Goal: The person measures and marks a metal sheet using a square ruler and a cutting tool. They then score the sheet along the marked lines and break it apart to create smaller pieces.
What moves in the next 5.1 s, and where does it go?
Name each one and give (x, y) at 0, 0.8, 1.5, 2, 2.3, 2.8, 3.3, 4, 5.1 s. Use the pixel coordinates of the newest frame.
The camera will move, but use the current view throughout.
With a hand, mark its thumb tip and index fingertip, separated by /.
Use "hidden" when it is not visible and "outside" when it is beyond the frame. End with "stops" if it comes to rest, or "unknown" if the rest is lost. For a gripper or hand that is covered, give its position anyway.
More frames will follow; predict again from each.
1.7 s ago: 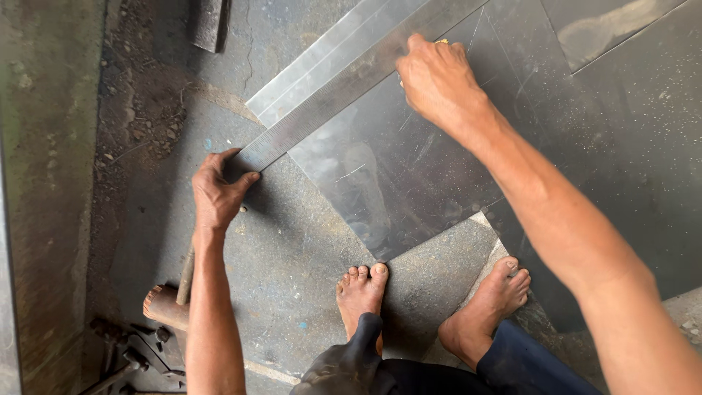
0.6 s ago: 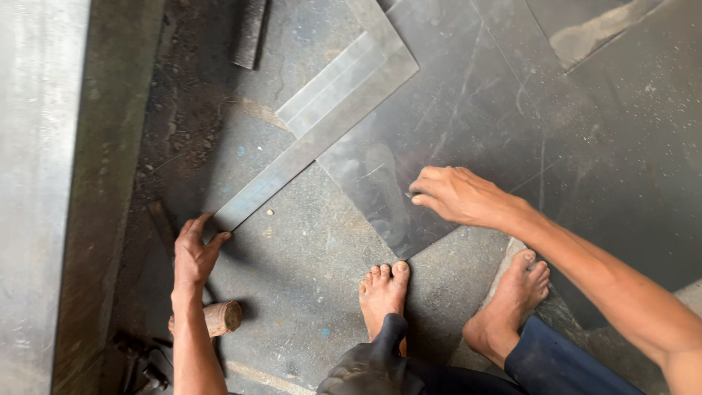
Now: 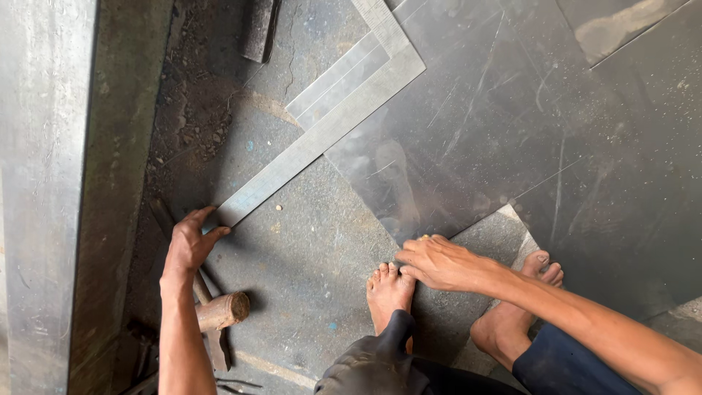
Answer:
steel L-shaped square ruler: (329, 129) (359, 115) (372, 109) (369, 108) (370, 109) (336, 126) (358, 122) (424, 126) (437, 125)
small flat metal scribing tool: (399, 263) (408, 195) (376, 137) (375, 135) (376, 134) hidden hidden (499, 271) (505, 273)
left hand: (229, 231)/(213, 206) (235, 202)/(223, 174) (235, 196)/(224, 163) (232, 194)/(221, 164) (234, 194)/(222, 164) (223, 222)/(207, 197) (276, 254)/(261, 242) (346, 243)/(328, 226) (352, 242)/(334, 222)
right hand: (406, 272)/(403, 258) (408, 207)/(410, 192) (375, 150)/(379, 130) (373, 147)/(378, 127) (375, 146)/(380, 127) (354, 142)/(365, 146) (564, 291)/(568, 281) (496, 284)/(486, 271) (504, 285)/(490, 272)

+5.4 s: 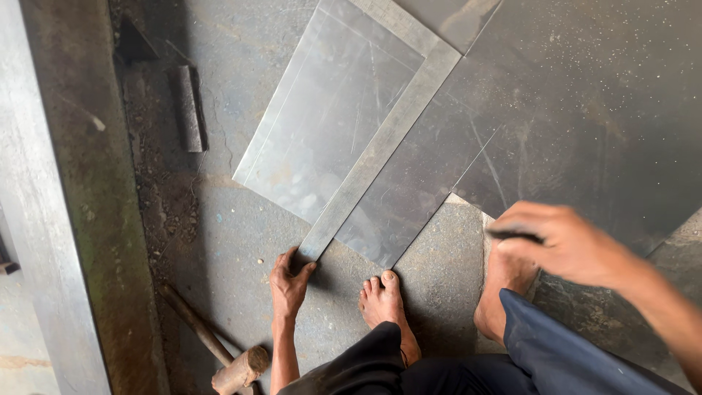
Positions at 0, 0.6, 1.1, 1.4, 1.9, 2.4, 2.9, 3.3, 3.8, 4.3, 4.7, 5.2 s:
steel L-shaped square ruler: (387, 137) (382, 137) (407, 139) (396, 151) (386, 155) (369, 160) (372, 162) (358, 164) (356, 157) (393, 146) (381, 146) (394, 143)
small flat metal scribing tool: (513, 234) (519, 294) (373, 227) (349, 217) (353, 225) (322, 271) (323, 291) (331, 279) (348, 241) (366, 201) (348, 236) (389, 212)
left hand: (315, 265)/(299, 247) (307, 261)/(290, 242) (302, 231)/(291, 208) (300, 230)/(293, 206) (296, 240)/(286, 216) (282, 270)/(268, 249) (283, 277)/(268, 255) (279, 278)/(263, 257) (278, 269)/(264, 251) (306, 230)/(297, 205) stops
right hand: (503, 249)/(490, 233) (522, 314)/(512, 288) (373, 238)/(373, 221) (350, 227)/(349, 209) (352, 235)/(353, 216) (326, 288)/(322, 270) (331, 304)/(323, 285) (335, 288)/(330, 270) (336, 280)/(330, 268) (365, 211)/(366, 195) (349, 240)/(346, 223) (388, 221)/(388, 204)

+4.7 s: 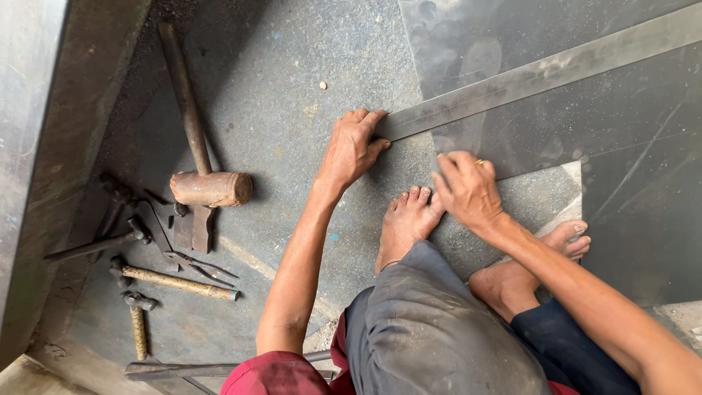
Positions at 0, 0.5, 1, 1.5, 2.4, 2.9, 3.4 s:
steel L-shaped square ruler: (546, 75) (559, 76) (564, 83) (542, 75) (525, 79) (515, 84) (503, 86)
small flat metal scribing tool: (438, 170) (498, 157) (494, 156) (577, 100) (554, 101) (552, 100) (545, 99)
left hand: (388, 144)/(385, 111) (388, 147)/(385, 116) (390, 152)/(389, 121) (385, 149)/(380, 118) (376, 153)/(369, 125) (374, 157)/(366, 128) (371, 160)/(363, 131)
right hand: (437, 174)/(442, 154) (491, 167)/(502, 147) (488, 165)/(498, 147) (563, 102)/(575, 90) (543, 113)/(559, 93) (539, 111)/(555, 91) (535, 111)/(548, 92)

